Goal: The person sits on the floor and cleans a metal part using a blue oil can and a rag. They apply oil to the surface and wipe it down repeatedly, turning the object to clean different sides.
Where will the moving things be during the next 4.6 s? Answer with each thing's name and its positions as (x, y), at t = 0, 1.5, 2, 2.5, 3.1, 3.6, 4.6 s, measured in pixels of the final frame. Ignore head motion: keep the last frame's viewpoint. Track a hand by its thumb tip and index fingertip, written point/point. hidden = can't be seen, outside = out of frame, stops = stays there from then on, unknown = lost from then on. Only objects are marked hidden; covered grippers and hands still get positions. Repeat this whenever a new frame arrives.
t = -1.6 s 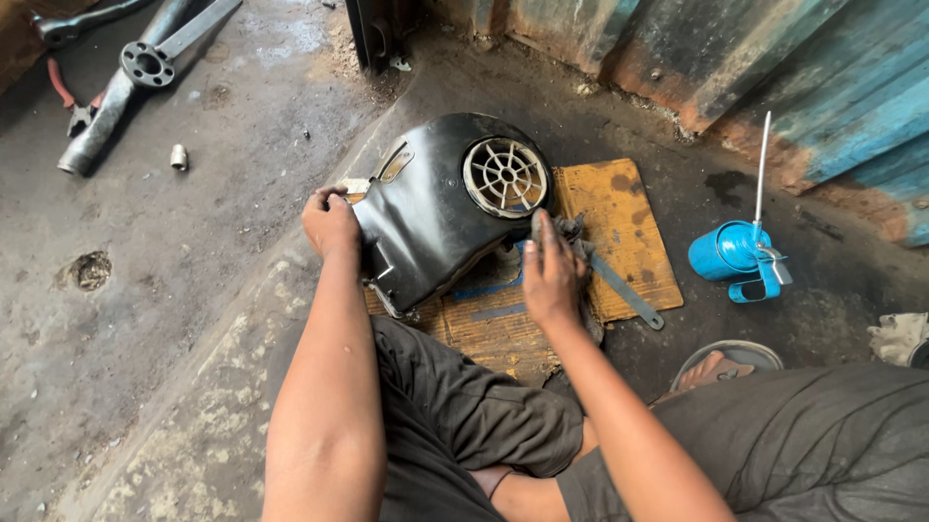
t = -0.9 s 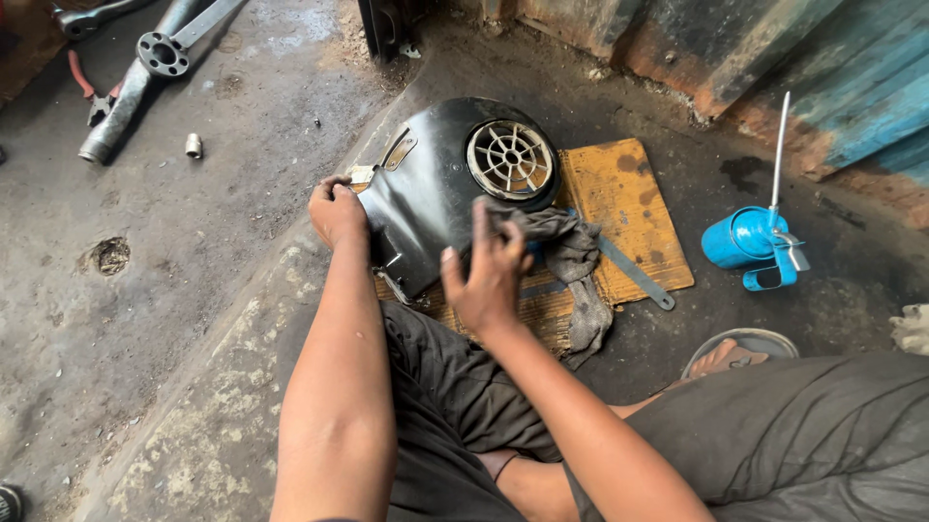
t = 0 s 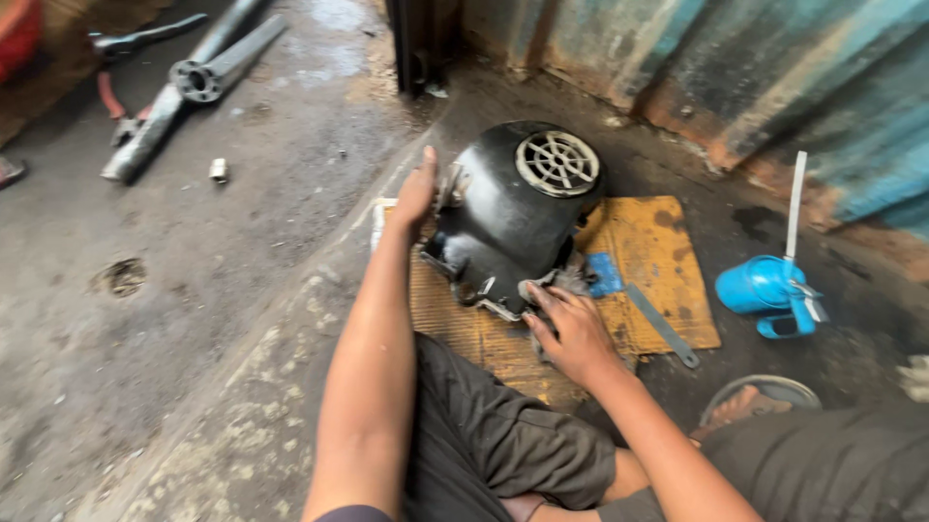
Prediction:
black metal fan cover with round grille: (511, 215) (574, 285) (574, 285) (574, 285) (574, 285) (574, 285) (511, 245)
grey rag: (559, 287) (770, 367) (793, 266) (687, 334) (792, 341) (573, 337) (538, 336)
left hand: (428, 153)/(440, 189) (878, 269)/(845, 274) (800, 284)/(820, 261) (710, 262)/(729, 223) (694, 355)/(670, 358) (401, 192)/(406, 220) (406, 173)/(422, 197)
right hand: (530, 319)/(532, 281) outside (806, 369)/(736, 272) (716, 342)/(674, 321) (925, 286)/(899, 239) (602, 366)/(576, 338) (577, 344)/(544, 337)

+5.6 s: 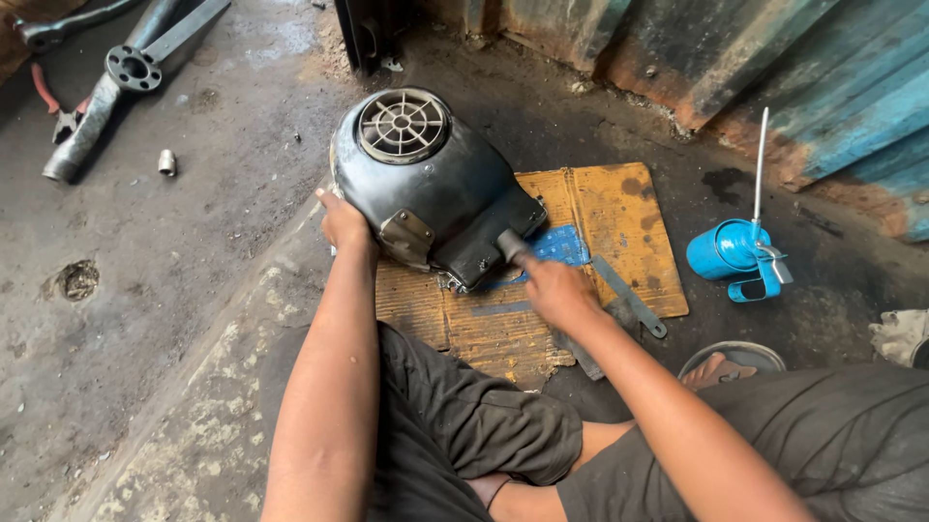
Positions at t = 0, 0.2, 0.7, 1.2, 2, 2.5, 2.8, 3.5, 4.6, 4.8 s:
grey rag: (514, 248) (506, 262) (588, 337) (596, 336) (594, 327) (594, 328) (597, 329) (592, 331) (567, 320) (599, 326)
right hand: (531, 277)/(521, 248) (516, 292)/(505, 261) (491, 319)/(486, 292) (486, 312)/(473, 288) (496, 319)/(482, 289) (496, 318)/(486, 296) (534, 274)/(534, 248) (515, 289)/(509, 257) (550, 255)/(542, 233) (525, 281)/(521, 249)

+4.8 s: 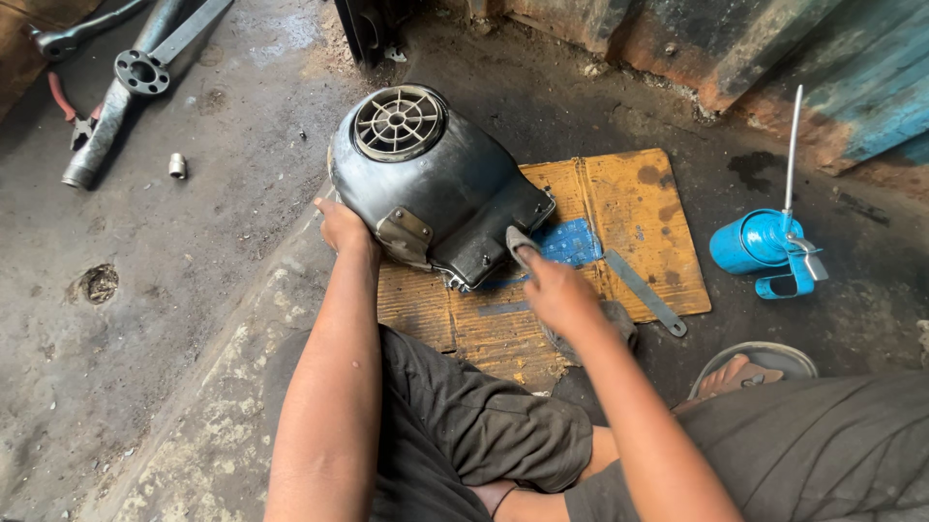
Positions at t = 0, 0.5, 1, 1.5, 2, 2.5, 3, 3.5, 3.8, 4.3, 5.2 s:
black metal fan cover with round grille: (433, 183) (430, 179) (430, 180) (423, 184) (420, 179) (430, 183) (426, 186) (458, 177) (509, 216) (594, 189) (716, 179)
grey rag: (610, 328) (607, 330) (601, 331) (604, 331) (605, 329) (610, 335) (608, 332) (614, 286) (841, 261) (624, 229) (682, 238)
left hand: (315, 196)/(347, 211) (315, 196)/(346, 211) (325, 195)/(352, 203) (330, 206)/(348, 209) (325, 196)/(344, 203) (330, 206)/(348, 214) (331, 208)/(351, 204) (336, 192)/(358, 168) (387, 186)/(407, 199) (522, 156)/(513, 210) (649, 170)/(624, 217)
right hand: (532, 281)/(529, 248) (523, 298)/(526, 268) (521, 273)/(533, 242) (523, 267)/(533, 238) (525, 258)/(534, 227) (532, 254)/(542, 228) (533, 263)/(539, 236) (656, 225)/(651, 217) outside (635, 268)/(608, 229) (704, 272)/(675, 262)

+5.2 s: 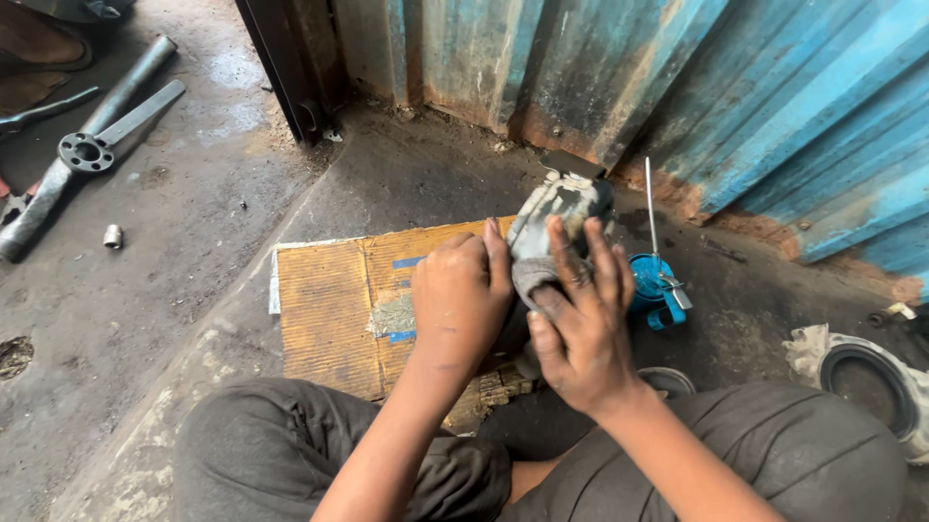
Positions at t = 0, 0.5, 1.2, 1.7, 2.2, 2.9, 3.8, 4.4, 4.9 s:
black metal fan cover with round grille: (552, 232) (549, 287) (522, 278) (519, 274) (521, 272) (520, 273) (519, 264) (525, 266) (529, 263)
grey rag: (534, 278) (596, 316) (559, 291) (554, 281) (560, 250) (551, 297) (549, 286) (553, 256) (563, 235)
left hand: (501, 228)/(493, 265) (520, 275)/(512, 259) (500, 247)/(484, 268) (505, 239)/(486, 261) (500, 243)/(487, 263) (497, 237)/(483, 260) (498, 235)/(484, 254) (505, 242)/(492, 262) (504, 241)/(489, 264)
right hand: (548, 302)/(537, 298) (633, 221)/(620, 207) (581, 223)/(570, 210) (574, 236)/(570, 211) (566, 241)/(571, 215) (569, 251)/(566, 232) (561, 239)/(552, 220) (560, 264)/(552, 235) (570, 232)/(571, 204)

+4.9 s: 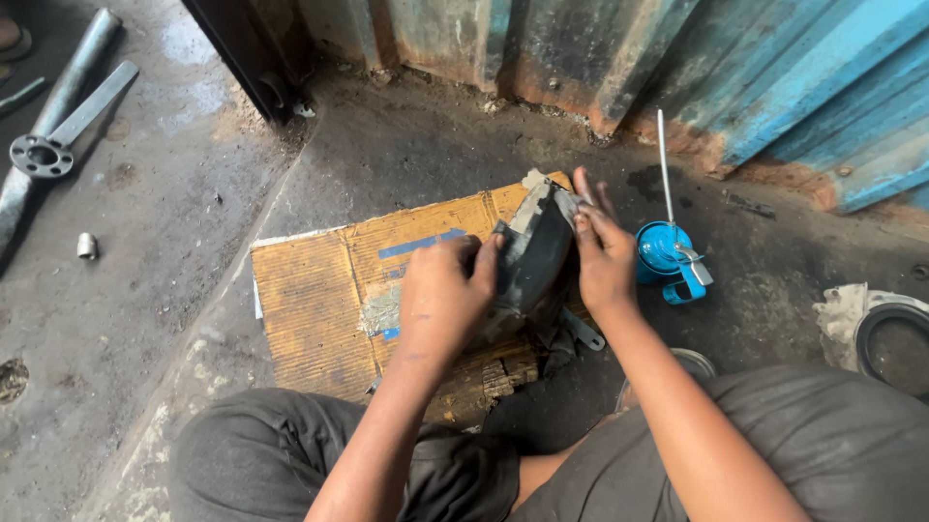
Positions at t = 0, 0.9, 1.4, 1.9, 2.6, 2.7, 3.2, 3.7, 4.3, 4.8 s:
black metal fan cover with round grille: (528, 261) (516, 261) (533, 261) (512, 287) (514, 288) (504, 286) (501, 266) (515, 268) (504, 281) (516, 286)
grey rag: (568, 218) (545, 235) (581, 280) (539, 211) (521, 266) (515, 250) (522, 196) (549, 315) (518, 254) (535, 197)
left hand: (496, 239)/(482, 263) (485, 236)/(474, 255) (496, 241)/(480, 260) (495, 239)/(483, 257) (487, 233)/(480, 252) (491, 235)/(479, 259) (477, 228)/(473, 252) (478, 236)/(472, 254) (479, 243)/(473, 263) (490, 256)/(483, 274)
right hand: (576, 215)/(576, 180) (564, 220)/(572, 184) (525, 344)/(520, 314) (545, 208)/(555, 190) (521, 307)/(511, 268) (524, 280)/(514, 252) (528, 219)/(525, 200) (545, 201)/(534, 166) (540, 278)/(512, 247) (552, 267)/(535, 226)

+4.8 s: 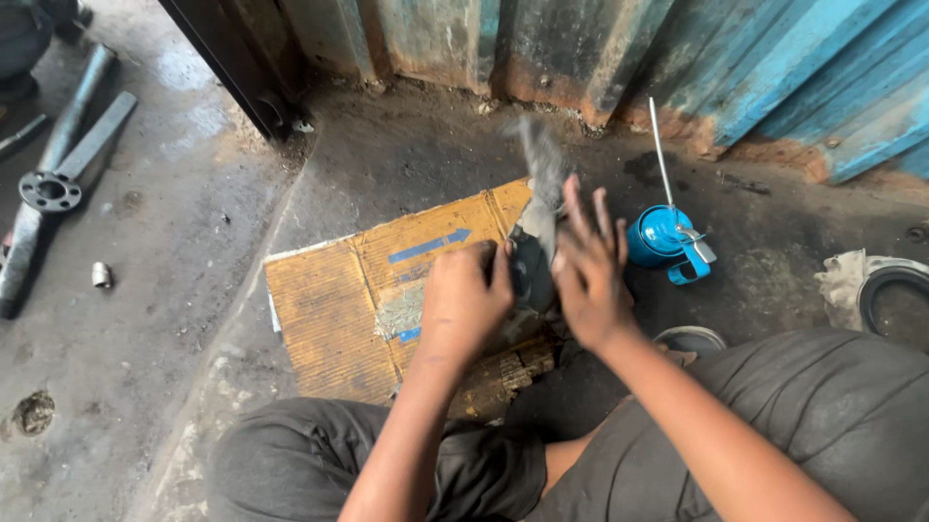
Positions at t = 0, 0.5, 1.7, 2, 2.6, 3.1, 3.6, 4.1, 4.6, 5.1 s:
black metal fan cover with round grille: (530, 273) (537, 264) (493, 289) (497, 291) (503, 287) (513, 293) (512, 280) (515, 269) (504, 275) (507, 270)
grey rag: (543, 188) (537, 197) (536, 225) (531, 224) (541, 221) (529, 226) (535, 223) (537, 211) (539, 216) (546, 227)
left hand: (504, 245)/(497, 263) (508, 245)/(499, 261) (465, 247)/(473, 236) (474, 267)/(479, 242) (467, 236)/(478, 256) (476, 240)/(488, 253) (482, 241)/(491, 253) (473, 230)/(475, 257) stops
right hand: (562, 254)/(544, 216) (574, 220)/(567, 219) (501, 294)/(520, 259) (506, 291)/(507, 253) (540, 290)/(518, 271) (522, 282)/(502, 250) (535, 287)/(521, 255) (558, 255)/(544, 226) (527, 277)/(528, 262) (568, 270)/(560, 260)

